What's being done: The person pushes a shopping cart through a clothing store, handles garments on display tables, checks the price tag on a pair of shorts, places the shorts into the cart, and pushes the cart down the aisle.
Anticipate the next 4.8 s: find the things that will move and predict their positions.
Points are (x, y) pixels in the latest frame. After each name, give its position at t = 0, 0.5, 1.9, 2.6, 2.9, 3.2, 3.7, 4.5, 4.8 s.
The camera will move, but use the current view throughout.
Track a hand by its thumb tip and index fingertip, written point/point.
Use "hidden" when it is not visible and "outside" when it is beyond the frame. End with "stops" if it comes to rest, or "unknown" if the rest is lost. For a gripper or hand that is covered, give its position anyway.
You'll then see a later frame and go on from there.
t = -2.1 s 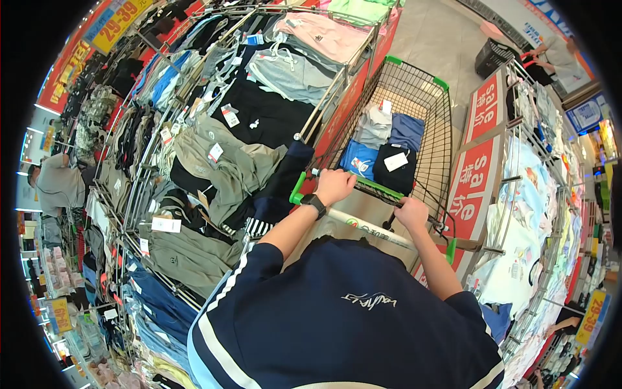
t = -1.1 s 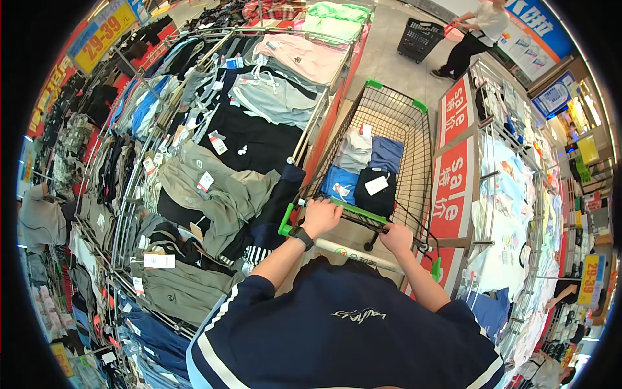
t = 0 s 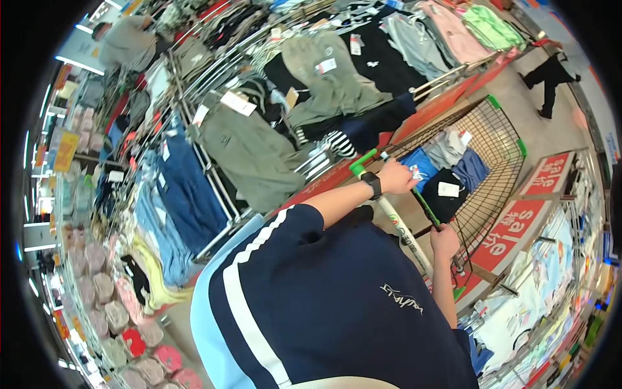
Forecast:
wire shopping cart with green trim: (455, 180) (433, 200) (347, 271) (292, 292) (278, 303) (263, 318) (241, 335) (221, 336) (225, 340)
left hand: (416, 183)/(403, 183) (391, 207)/(379, 207) (292, 259)/(286, 254) (257, 285)/(254, 277) (244, 291)/(242, 284) (232, 300)/(231, 292) (214, 314)/(215, 307) (201, 323)/(201, 317) (202, 323)/(202, 317)
right hand: (434, 229)/(438, 230) (415, 250)/(420, 249) (321, 303)/(328, 302) (285, 323)/(290, 323) (271, 327)/(278, 327) (258, 335)/(263, 334) (241, 346)/(246, 345) (226, 350)/(231, 349) (228, 350)/(232, 350)

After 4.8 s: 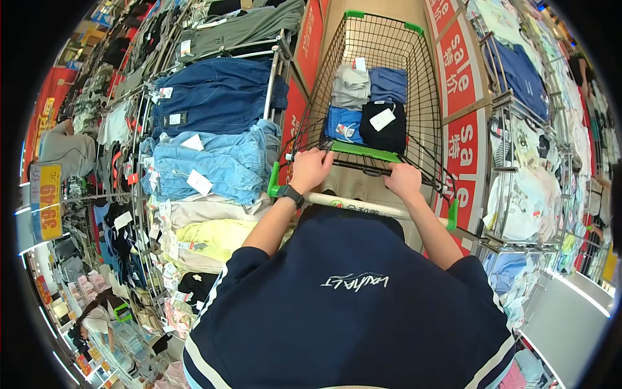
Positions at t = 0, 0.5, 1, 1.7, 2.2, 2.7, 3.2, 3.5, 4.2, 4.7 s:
wire shopping cart with green trim: (372, 97) (370, 103) (361, 117) (361, 102) stops
light blue patterned denim shorts: (212, 165) (212, 165) (212, 165) (212, 165) (212, 165) (222, 174) (213, 182) (217, 167) (195, 192) (200, 188)
left hand: (331, 156)/(323, 162) (329, 169)/(322, 174) (313, 187)/(315, 180) (170, 172)/(169, 173) (151, 177)/(154, 180) (209, 202)/(203, 193) (169, 208)/(162, 194) (183, 201)/(177, 187) (122, 214)/(119, 202) (130, 217)/(136, 207)
right hand: (389, 177)/(391, 174) (385, 187)/(389, 183) (383, 188)/(388, 183) (239, 195)/(226, 180) (246, 194)/(240, 181) (198, 179)/(197, 172) (168, 178)/(170, 171) (157, 163)/(162, 160) (181, 139)/(177, 136) (184, 120)/(187, 125)

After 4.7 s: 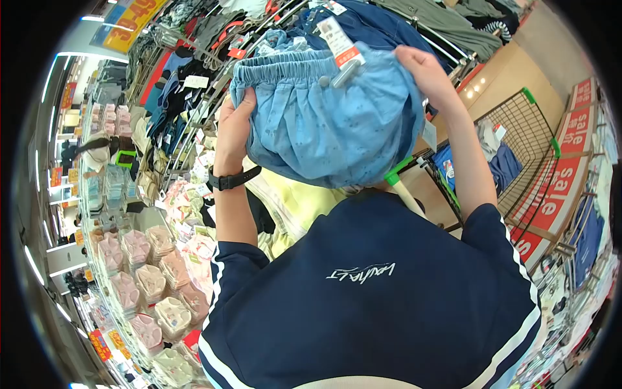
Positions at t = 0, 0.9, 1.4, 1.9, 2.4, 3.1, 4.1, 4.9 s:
light blue patterned denim shorts: (328, 119) (342, 135) (331, 131) (356, 144) (349, 152) (353, 148) (353, 128) (377, 141)
left hand: (251, 87)/(264, 83) (288, 127)/(304, 117) (252, 109)/(275, 96) (296, 139)/(323, 132) (279, 135)/(294, 136) (281, 127)/(292, 129) (294, 129)/(300, 113) (336, 115)/(358, 114)
right hand: (393, 55)/(385, 61) (390, 83)/(368, 91) (395, 100)/(381, 92) (410, 99)/(381, 103) (396, 152)/(372, 130) (388, 134)/(374, 116) (394, 112)/(390, 97) (405, 102)/(392, 97)

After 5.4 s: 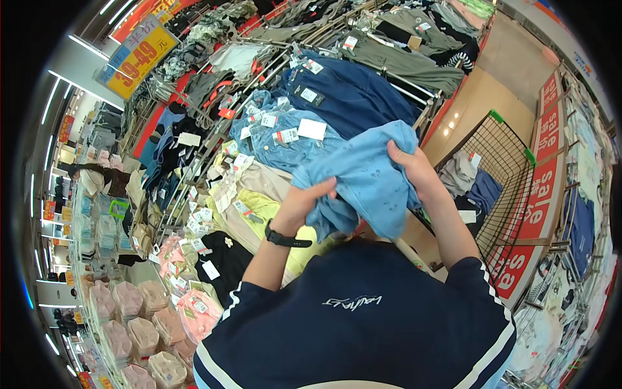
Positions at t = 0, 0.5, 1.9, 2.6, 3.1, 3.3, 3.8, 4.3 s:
light blue patterned denim shorts: (362, 180) (355, 186) (312, 219) (319, 212) (333, 212) (333, 210) (314, 204) (302, 204)
left hand: (335, 180)/(337, 171) (329, 185)/(335, 179) (273, 224)/(289, 201) (270, 215)/(275, 197) (298, 191)/(321, 185) (306, 194)/(312, 183) (273, 183)/(291, 171) (285, 192)/(291, 183)
right hand: (386, 141)/(376, 140) (384, 188)/(373, 160) (346, 192)/(327, 180) (379, 178)/(365, 169) (353, 169)/(353, 166) (358, 159)/(356, 156) (327, 181)/(324, 175) (324, 218)/(318, 202)

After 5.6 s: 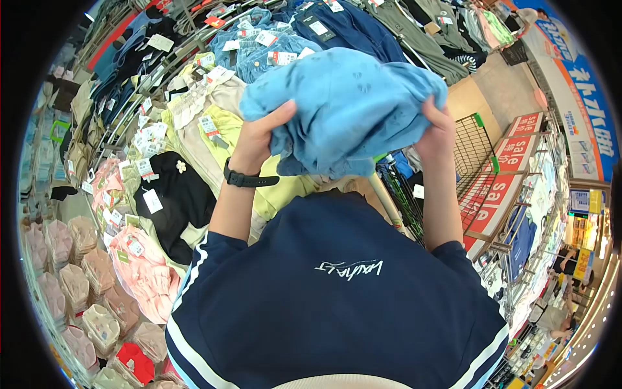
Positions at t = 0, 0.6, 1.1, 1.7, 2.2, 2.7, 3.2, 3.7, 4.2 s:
light blue patterned denim shorts: (342, 109) (311, 134) (315, 144) (329, 136) (335, 161) (342, 162) (327, 184) (352, 157) (348, 145)
left hand: (289, 105)/(293, 80) (248, 160)/(263, 104) (246, 173)/(275, 116) (263, 106)/(270, 87) (316, 176)/(338, 119) (342, 148)/(356, 119) (335, 183)/(359, 161) (335, 136)/(340, 112) (325, 115)/(339, 97)
right hand: (431, 95)/(419, 79) (400, 128)/(372, 114) (379, 121)/(361, 106) (402, 135)/(395, 107) (367, 159)/(360, 114) (394, 159)/(383, 118) (377, 188)/(357, 145) (411, 151)/(399, 113) (419, 138)/(410, 109)

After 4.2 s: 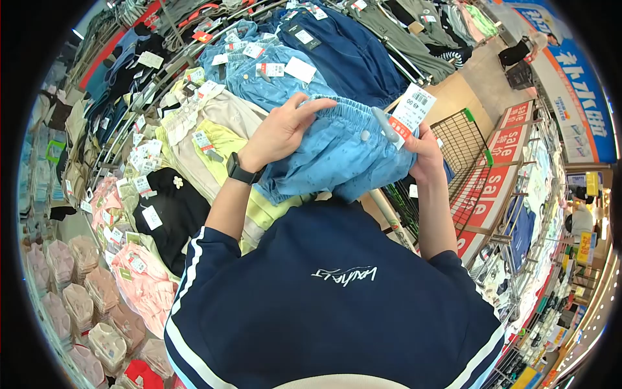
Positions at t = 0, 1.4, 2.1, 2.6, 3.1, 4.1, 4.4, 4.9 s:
light blue patterned denim shorts: (338, 151) (323, 149) (303, 148) (327, 148) (362, 159) (342, 151) (331, 148) (342, 142)
left hand: (314, 123)/(327, 105) (284, 109)/(294, 112) (258, 93)/(274, 94) (305, 107)/(326, 105) (338, 172)/(342, 138) (314, 155)/(323, 128) (266, 114)/(284, 107) (365, 198)/(365, 175)
right hand: (407, 138)/(397, 111) (386, 103)/(371, 108) (355, 161)/(350, 157) (375, 144)/(349, 133) (402, 121)/(385, 113) (382, 122)/(374, 115) (401, 122)/(384, 119) (361, 133)/(350, 131)

